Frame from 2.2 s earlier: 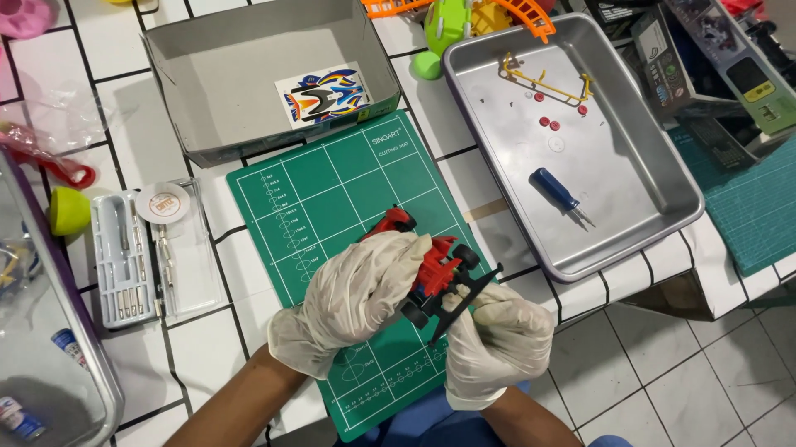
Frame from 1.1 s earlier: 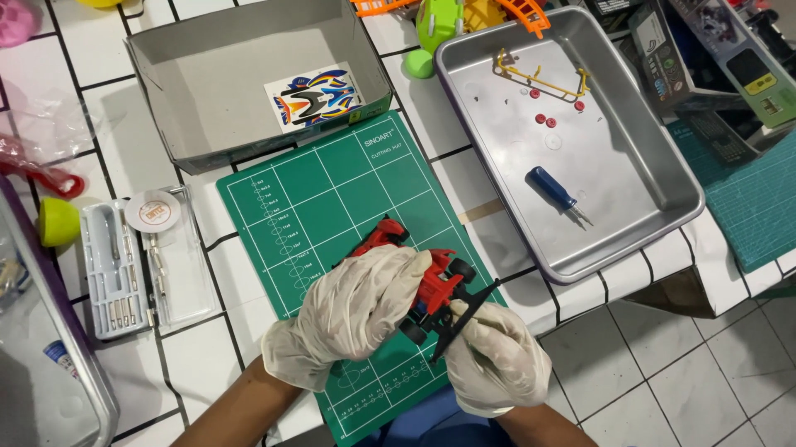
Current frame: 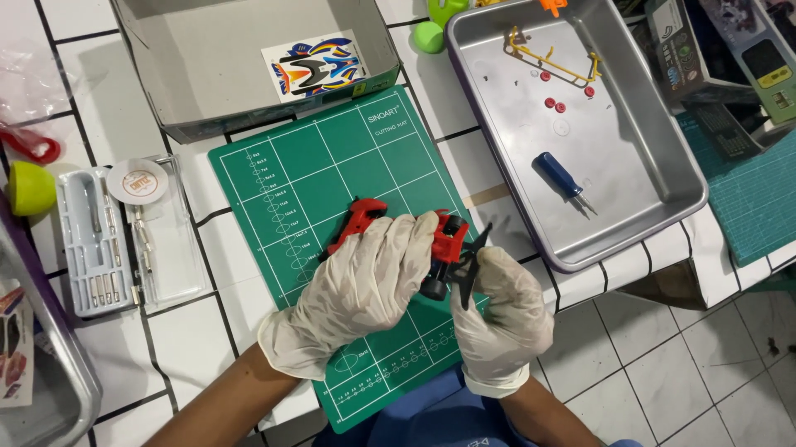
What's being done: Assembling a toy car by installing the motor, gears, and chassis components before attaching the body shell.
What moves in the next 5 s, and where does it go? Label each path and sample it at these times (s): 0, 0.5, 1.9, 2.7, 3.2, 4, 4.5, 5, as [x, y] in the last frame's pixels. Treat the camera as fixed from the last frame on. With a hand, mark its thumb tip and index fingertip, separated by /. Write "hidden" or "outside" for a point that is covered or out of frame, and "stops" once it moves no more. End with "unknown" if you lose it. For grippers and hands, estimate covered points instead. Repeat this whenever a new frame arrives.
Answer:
left hand: [412, 246]/[428, 217] [415, 248]/[430, 218] [440, 243]/[444, 223] [425, 242]/[445, 227] [436, 245]/[441, 225] [435, 247]/[438, 225] [434, 254]/[441, 241] [427, 253]/[444, 239]
right hand: [464, 266]/[487, 249] [464, 268]/[502, 246] [491, 268]/[530, 214] [469, 276]/[466, 187] [459, 272]/[478, 192] [460, 260]/[476, 197] [457, 292]/[486, 218] [457, 304]/[492, 228]

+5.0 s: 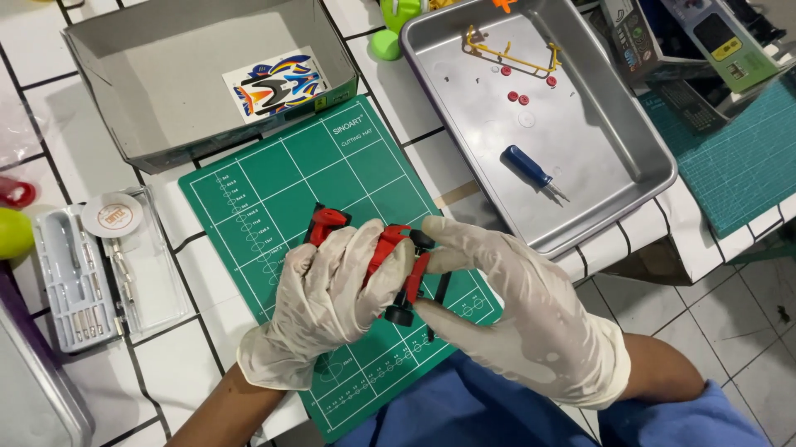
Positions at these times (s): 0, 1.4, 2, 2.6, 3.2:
red toy car: [373, 252] [413, 263] [370, 245] [385, 253] [386, 262]
left hand: [391, 255]/[403, 240] [384, 271]/[400, 197] [374, 258]/[362, 201] [383, 262]/[371, 219] [377, 254]/[374, 227]
right hand: [420, 301]/[439, 224] [450, 246]/[417, 244] [588, 105]/[569, 90] [575, 86]/[564, 69] [548, 83]/[552, 54]

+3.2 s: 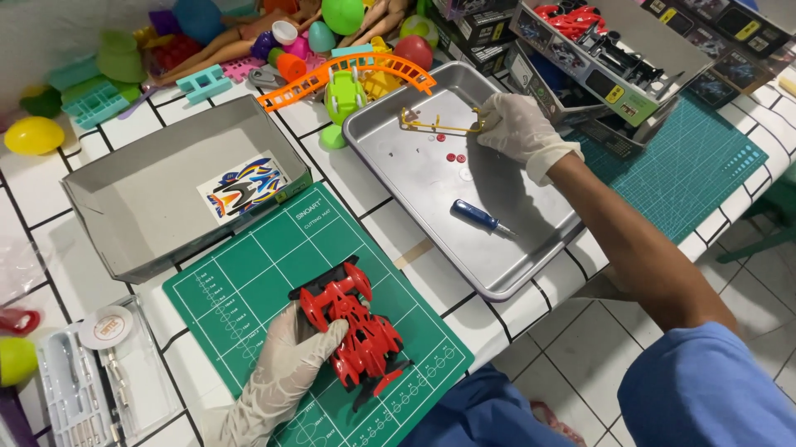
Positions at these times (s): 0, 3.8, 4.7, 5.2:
red toy car: [352, 329] [347, 310] stops
open gray cardboard box: [187, 185] [249, 199] [288, 203] [270, 221]
blue and orange sticker sheet: [243, 187] [243, 187] [269, 185] [274, 184]
left hand: [345, 323]/[342, 296] [154, 268]/[118, 246] [219, 297]/[116, 263] [238, 325]/[164, 266]

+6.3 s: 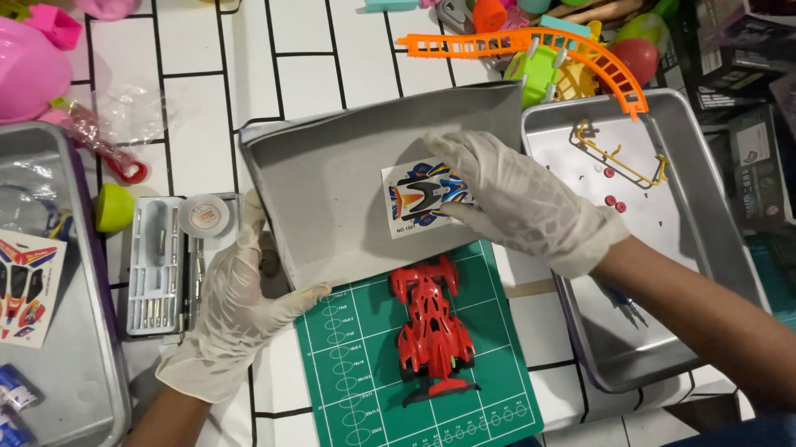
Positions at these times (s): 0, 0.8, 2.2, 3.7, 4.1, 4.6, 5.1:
open gray cardboard box: [386, 186] [379, 179] [383, 182] [375, 172] [373, 165] [388, 173] [393, 167]
blue and orange sticker sheet: [429, 196] [409, 172] [412, 112] [307, 175] [308, 155] [330, 169] [348, 198]
left hand: [329, 288]/[248, 202] [323, 286]/[244, 191] [320, 274]/[255, 200] [331, 264]/[234, 190] [299, 257]/[287, 242] [276, 266]/[286, 277] [298, 250]/[279, 240]
right hand: [445, 205]/[436, 141] [407, 204]/[384, 139] [440, 89]/[441, 109] [317, 191]/[288, 169] [489, 190]/[447, 158] [513, 210]/[514, 178] [511, 210]/[511, 199]

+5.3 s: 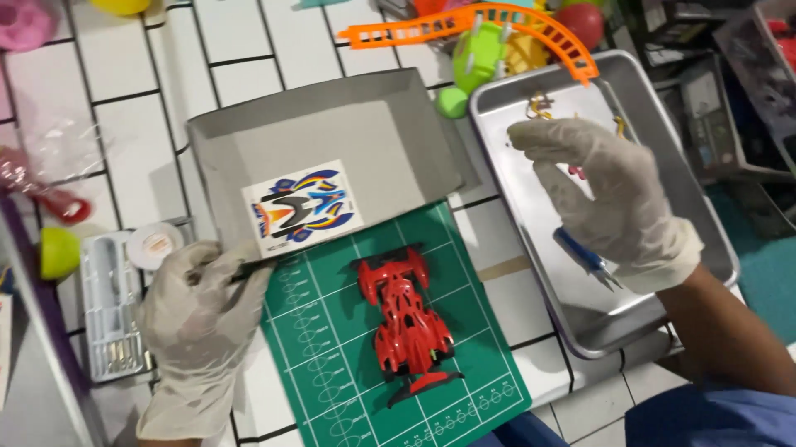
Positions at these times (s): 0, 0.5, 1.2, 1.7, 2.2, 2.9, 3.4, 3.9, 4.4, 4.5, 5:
open gray cardboard box: [326, 164] [303, 119] [310, 140] stops
blue and orange sticker sheet: [301, 207] [291, 158] stops
small red roller: [634, 250] [634, 250] [634, 250] [634, 258] [587, 304] [498, 388] [475, 369] [464, 375] stops
left hand: [265, 266]/[231, 249] [267, 217]/[237, 204] [338, 316]/[309, 279] [334, 307]/[304, 271] [346, 310]/[326, 281] [413, 362]/[408, 276] [418, 378]/[424, 295] [419, 379]/[423, 289] [418, 379]/[424, 288] [420, 378]/[424, 290] [413, 379]/[421, 288]
right hand: [540, 167]/[525, 142] [656, 269]/[651, 249] [690, 259]/[690, 218] [649, 265]/[647, 212] [650, 262]/[642, 219] [504, 411]/[520, 346] [474, 383]/[482, 327] [463, 389]/[474, 342] [461, 386]/[477, 343] [460, 386]/[477, 343] [545, 360]/[565, 337]

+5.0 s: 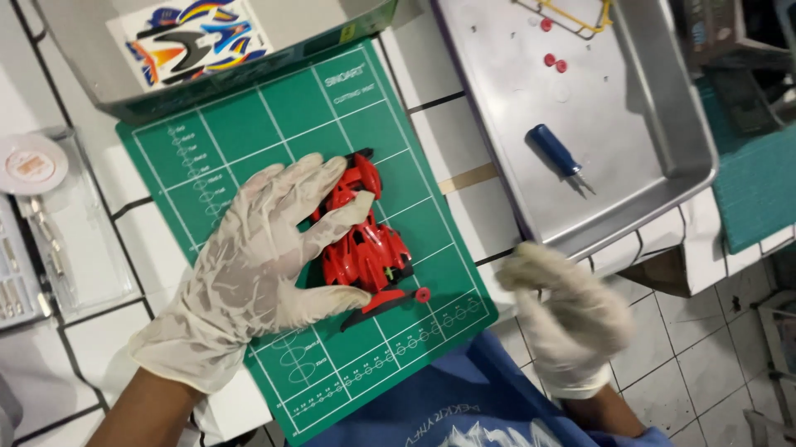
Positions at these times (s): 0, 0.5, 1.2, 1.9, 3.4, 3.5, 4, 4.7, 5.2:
left hand: [365, 301]/[368, 198] [363, 309]/[367, 202] [362, 310]/[368, 200] [347, 299]/[345, 175] [369, 339]/[379, 215] [368, 345]/[379, 223] [360, 365]/[363, 222] [360, 359]/[369, 231] [359, 357]/[365, 231]
right hand: [510, 269]/[530, 239] [615, 82]/[622, 47] [671, 140]/[679, 91] [468, 322]/[442, 295] [465, 306]/[440, 280] [463, 304]/[441, 277] [438, 298]/[436, 249] [422, 305]/[419, 252] [417, 302]/[414, 250]

